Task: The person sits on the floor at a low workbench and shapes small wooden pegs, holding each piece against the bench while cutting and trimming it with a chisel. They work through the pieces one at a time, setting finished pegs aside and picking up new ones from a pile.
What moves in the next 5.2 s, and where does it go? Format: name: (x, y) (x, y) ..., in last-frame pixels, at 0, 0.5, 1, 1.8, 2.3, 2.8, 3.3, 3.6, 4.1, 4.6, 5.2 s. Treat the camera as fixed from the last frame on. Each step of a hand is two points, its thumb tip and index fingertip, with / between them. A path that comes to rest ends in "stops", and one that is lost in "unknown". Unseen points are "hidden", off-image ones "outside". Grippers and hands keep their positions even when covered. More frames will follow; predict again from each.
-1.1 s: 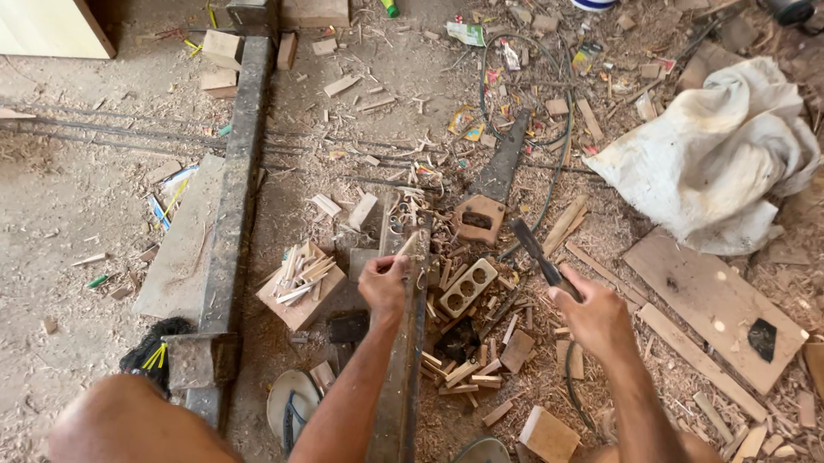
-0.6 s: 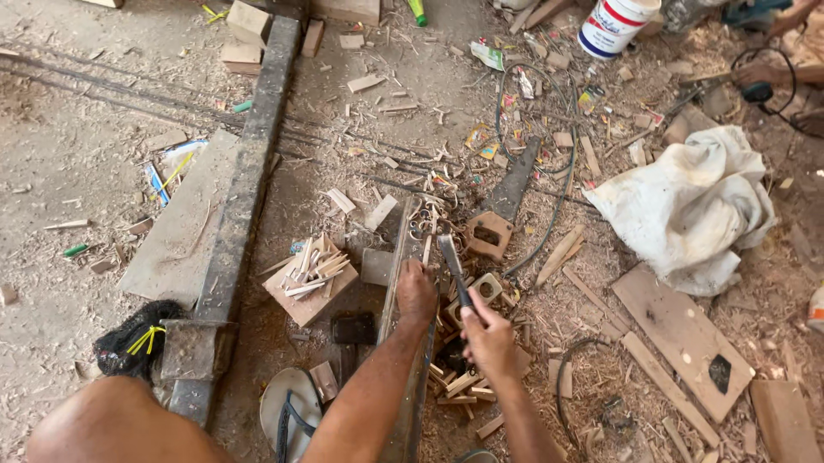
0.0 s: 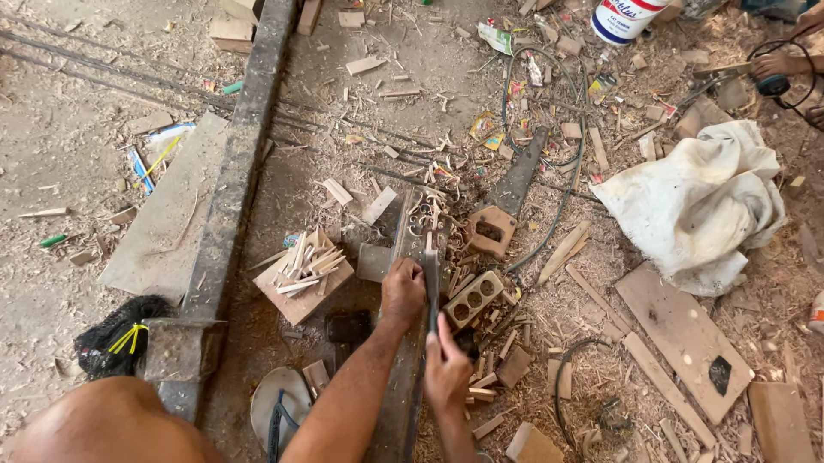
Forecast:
black-handled chisel: (433, 296) (431, 289) (432, 300) (435, 273) (448, 280) (431, 295) (434, 274) (434, 278) (434, 276) (433, 280) (451, 295)
right hand: (435, 336)/(445, 317) (430, 341)/(441, 323) (432, 333)/(443, 315) (435, 323)/(443, 305) (450, 318)/(457, 300) (432, 333)/(445, 313) (434, 324)/(445, 305) (433, 324)/(444, 305) (437, 322)/(445, 305) (434, 316)/(446, 295) (455, 317)/(456, 301)

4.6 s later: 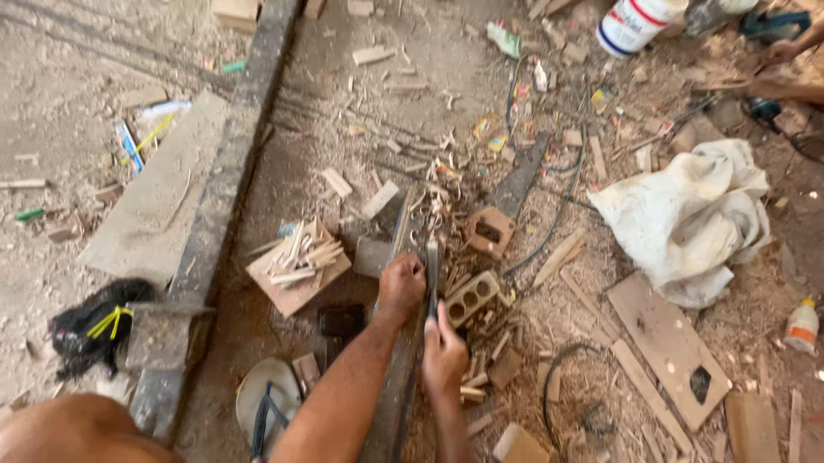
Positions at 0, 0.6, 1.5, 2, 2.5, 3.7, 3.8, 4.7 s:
black-handled chisel: (433, 279) (451, 295) (432, 289) (435, 277) (438, 278) (545, 264) (553, 276) (629, 310)
left hand: (421, 268)/(418, 269) (425, 268)/(425, 264) (421, 270)/(422, 269) (423, 271)/(421, 271) (423, 268)/(422, 267) (428, 263)/(424, 265) (419, 261)/(415, 264) (452, 385)/(453, 376)
right hand: (433, 315)/(445, 295) (454, 318)/(455, 301) (431, 333)/(441, 312) (433, 323)/(442, 304) (441, 320)/(449, 302) (552, 315)/(562, 293) (555, 321)/(568, 300) (629, 357)/(643, 329)

